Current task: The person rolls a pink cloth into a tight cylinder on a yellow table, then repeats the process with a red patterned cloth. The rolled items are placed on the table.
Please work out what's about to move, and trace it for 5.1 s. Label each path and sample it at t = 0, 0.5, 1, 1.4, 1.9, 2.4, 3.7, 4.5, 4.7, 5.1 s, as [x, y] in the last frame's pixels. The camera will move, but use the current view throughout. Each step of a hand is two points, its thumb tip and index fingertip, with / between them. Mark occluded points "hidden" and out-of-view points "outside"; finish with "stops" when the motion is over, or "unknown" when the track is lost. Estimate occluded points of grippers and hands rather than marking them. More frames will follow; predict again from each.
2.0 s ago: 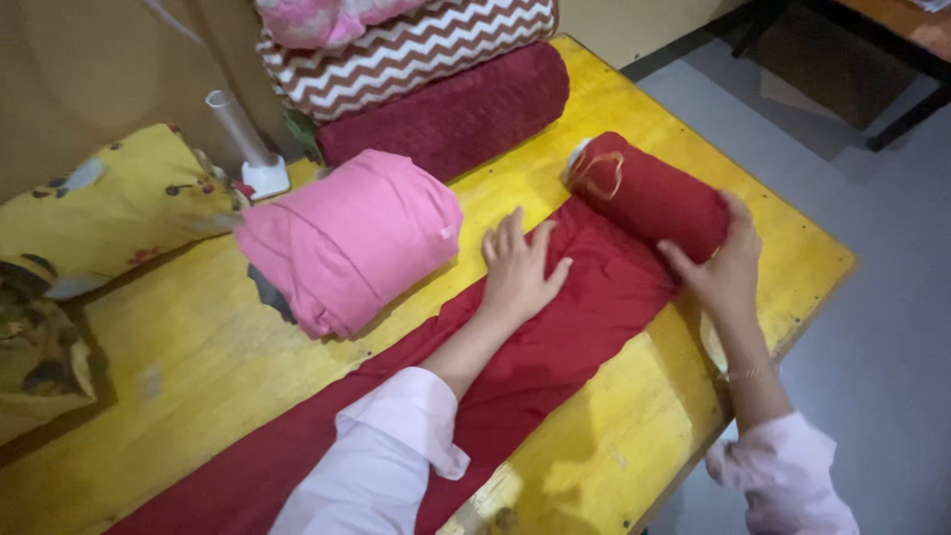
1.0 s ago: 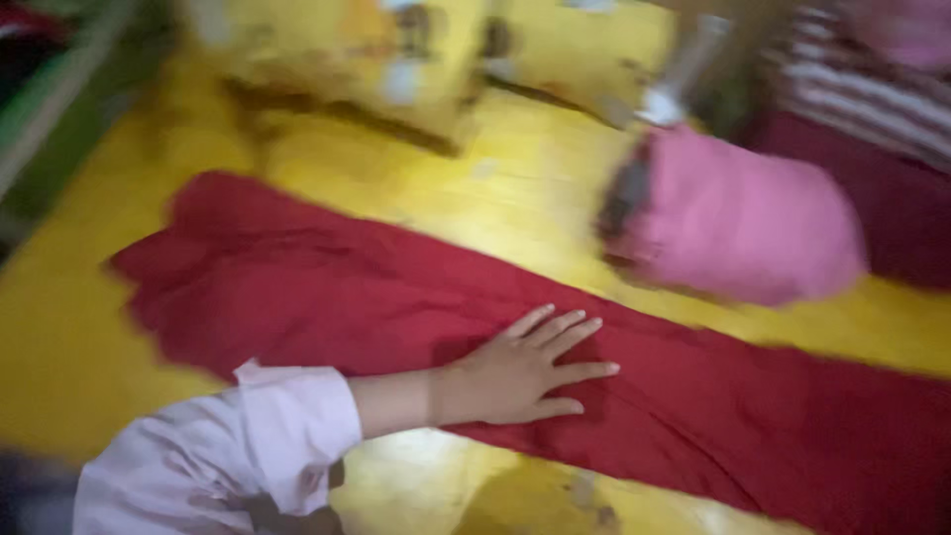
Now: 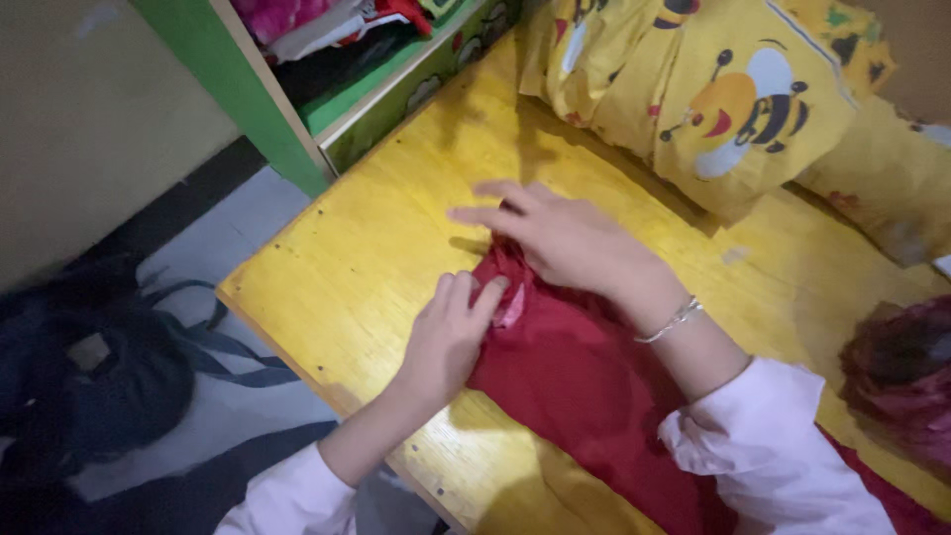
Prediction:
red patterned cloth: [594, 389] [579, 366] [587, 369] [595, 375] [604, 374] [607, 381] [654, 392] [673, 403] [674, 407] [684, 424]
left hand: [474, 318]/[499, 277] [470, 320]/[459, 269] [489, 330]/[470, 291] [515, 371]/[523, 334] [529, 360]/[516, 271] [526, 355]/[510, 289] [570, 402]/[585, 373] [580, 379]/[582, 334] [581, 391]/[559, 314] [592, 409]/[590, 321]
right hand: [523, 247]/[468, 216] [536, 275]/[507, 239] [509, 261]/[491, 253] [555, 296]/[535, 275] [560, 287]/[533, 269] [547, 287]/[541, 278] [608, 316]/[587, 286] [589, 313]/[574, 298] [610, 319]/[587, 303] [630, 348]/[607, 316]

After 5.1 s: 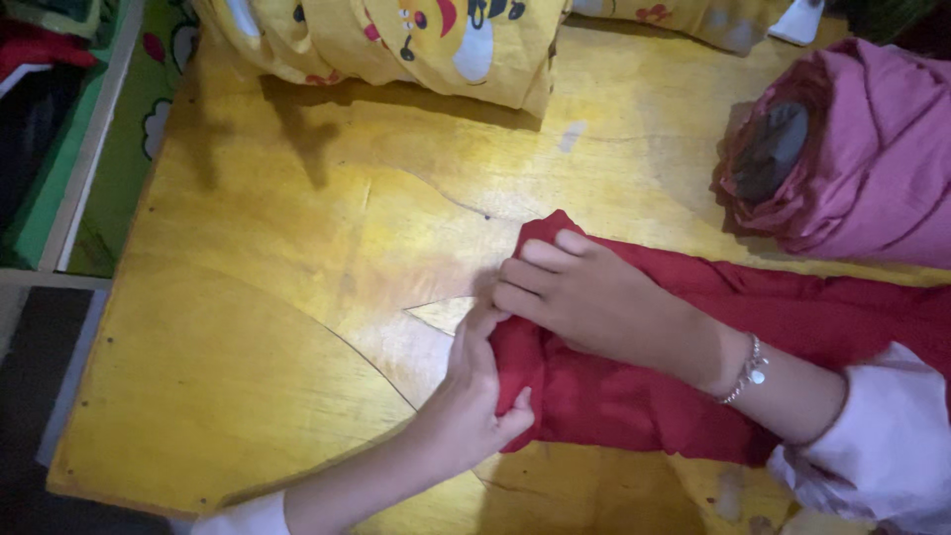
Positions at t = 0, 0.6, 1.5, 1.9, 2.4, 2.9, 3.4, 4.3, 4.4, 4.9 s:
red patterned cloth: [624, 383] [691, 326] [755, 360] [750, 358] [751, 356] [730, 358] [717, 355] [705, 348] [704, 350] [733, 354]
left hand: [532, 395]/[496, 302] [580, 396]/[560, 298] [530, 341]/[597, 295] [559, 352]/[565, 298] [578, 327]/[614, 275] [564, 302]/[571, 276] [570, 295]/[535, 281] [506, 373]/[556, 323] [519, 375]/[563, 325] [525, 394]/[610, 315]
right hand: [542, 321]/[500, 301] [611, 429]/[586, 387] [547, 461]/[570, 446] [559, 447]/[596, 429] [545, 440]/[566, 377] [535, 424]/[544, 396] [491, 428]/[513, 353] [537, 407]/[559, 381] [540, 426]/[574, 386] [556, 422]/[586, 399]

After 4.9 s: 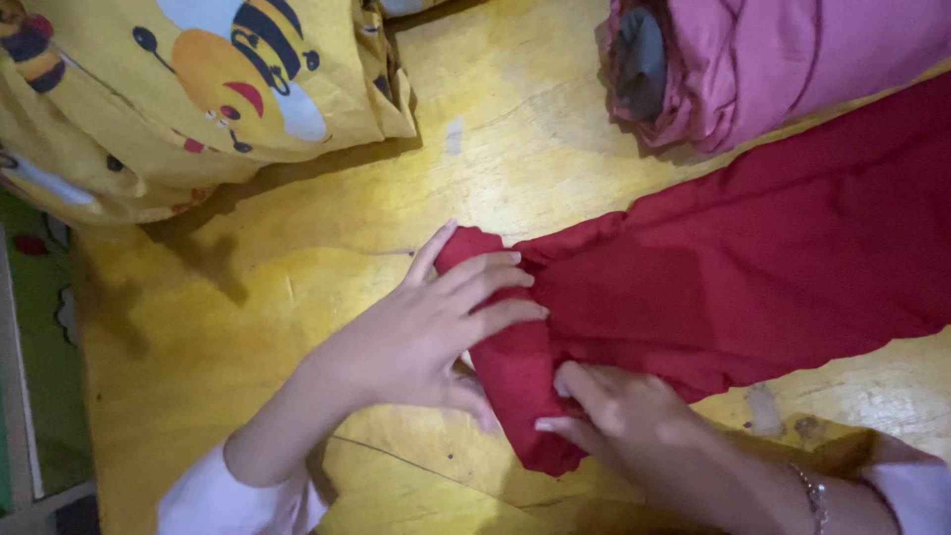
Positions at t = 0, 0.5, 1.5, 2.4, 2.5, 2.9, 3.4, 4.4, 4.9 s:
red patterned cloth: [676, 290] [690, 282] [764, 280] [836, 278] [848, 280] [898, 274] [901, 265] outside outside
left hand: [496, 424]/[539, 309] [521, 410]/[548, 320] [561, 372]/[593, 290] [589, 249]/[594, 231] [591, 240]/[596, 227] [600, 263]/[583, 242] [589, 242]/[581, 255] [620, 258]/[593, 258] [629, 229]/[627, 215]
right hand: [545, 431]/[565, 394] [594, 441]/[595, 391] [642, 428]/[659, 380] [664, 441]/[708, 397] [663, 440]/[706, 398] [653, 436]/[703, 407] [677, 442]/[716, 421] [682, 479]/[724, 385] [720, 424]/[747, 368]

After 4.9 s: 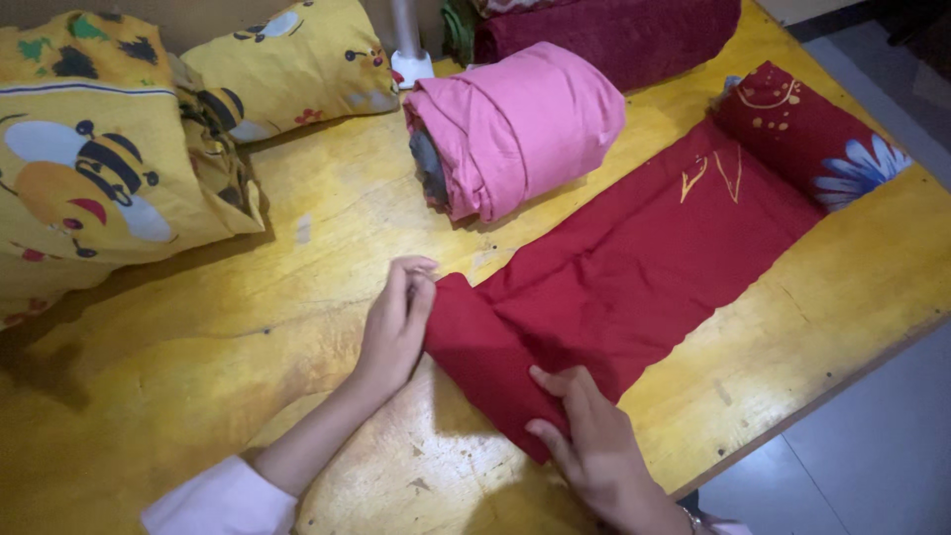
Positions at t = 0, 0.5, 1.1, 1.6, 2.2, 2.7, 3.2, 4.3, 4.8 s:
red patterned cloth: [632, 267] [639, 264] [635, 268] [634, 269] [641, 265] [640, 269] [640, 264] [651, 278] [645, 291]
left hand: [438, 285]/[440, 276] [512, 418]/[522, 328] [538, 371]/[506, 354] [504, 308]/[495, 276] [501, 279]/[485, 264] [488, 289]/[467, 281] [454, 295]/[462, 298] [480, 324]/[478, 324] [475, 349]/[470, 348]
right hand: [536, 422]/[545, 373] [572, 390]/[563, 363] [530, 458]/[557, 359] [556, 408]/[566, 347] [582, 384]/[580, 332] [537, 445]/[543, 344] [540, 455]/[541, 357] [616, 469]/[603, 419] [625, 499]/[606, 447]

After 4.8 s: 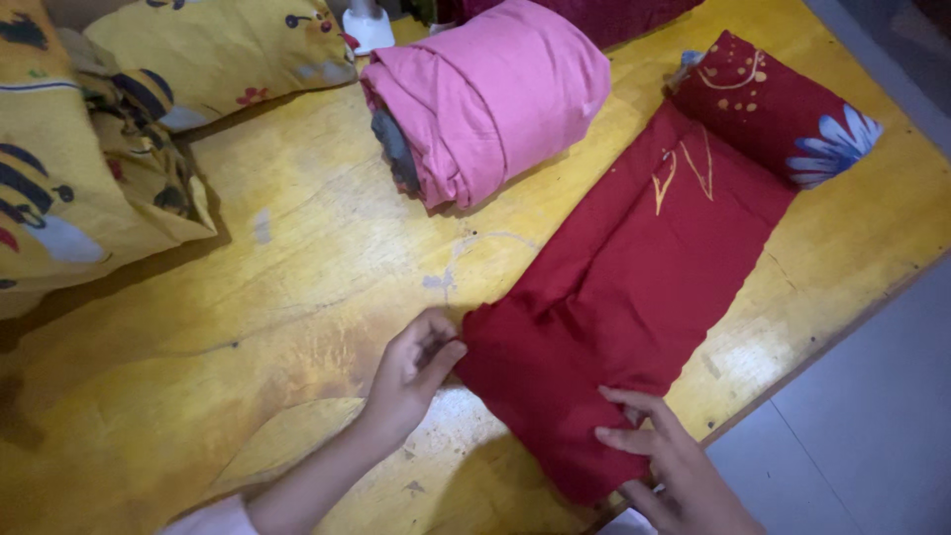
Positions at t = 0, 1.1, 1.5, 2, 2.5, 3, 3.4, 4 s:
red patterned cloth: [639, 275] [546, 290] [517, 296] [458, 317] [428, 341] [389, 335] [365, 336] [373, 371]
left hand: [462, 346]/[456, 346] [395, 364]/[350, 294] [366, 381]/[319, 307] [351, 354]/[311, 310] [294, 327]/[289, 332] [241, 351]/[229, 315] [242, 311]/[238, 314] [227, 365]/[186, 344]
right hand: [622, 485]/[602, 438] [629, 235]/[618, 216] [658, 164]/[664, 136] [403, 489]/[350, 432] [419, 489]/[333, 488] [404, 455]/[333, 483] [370, 493]/[310, 469] [251, 334]/[261, 319]

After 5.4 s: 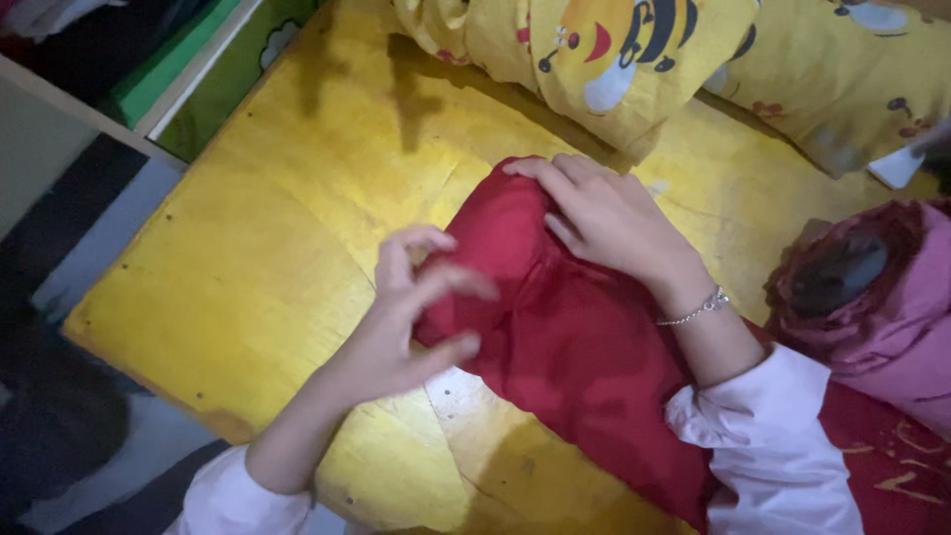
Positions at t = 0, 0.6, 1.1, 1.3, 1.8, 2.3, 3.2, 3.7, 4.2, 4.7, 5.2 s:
red patterned cloth: [587, 334] [576, 344] [589, 361] [594, 369] [623, 372] [652, 380] [660, 419] [652, 404] [642, 381] [642, 396] [654, 402]
left hand: [471, 338]/[471, 281] [498, 351]/[476, 239] [530, 384]/[528, 270] [529, 345]/[522, 252] [548, 365]/[559, 279] [562, 382]/[608, 316] [576, 400]/[611, 335] [574, 367]/[539, 247] [546, 352]/[533, 246] [575, 370]/[580, 276] [579, 378]/[610, 302]
right hand: [546, 219]/[510, 168] [565, 241]/[504, 190] [550, 263]/[515, 238] [540, 260]/[519, 240] [612, 283]/[571, 230] [624, 279]/[591, 199] [632, 365]/[630, 280] [601, 336]/[610, 283] [573, 347]/[584, 320] [619, 317]/[625, 277] [621, 349]/[620, 256]

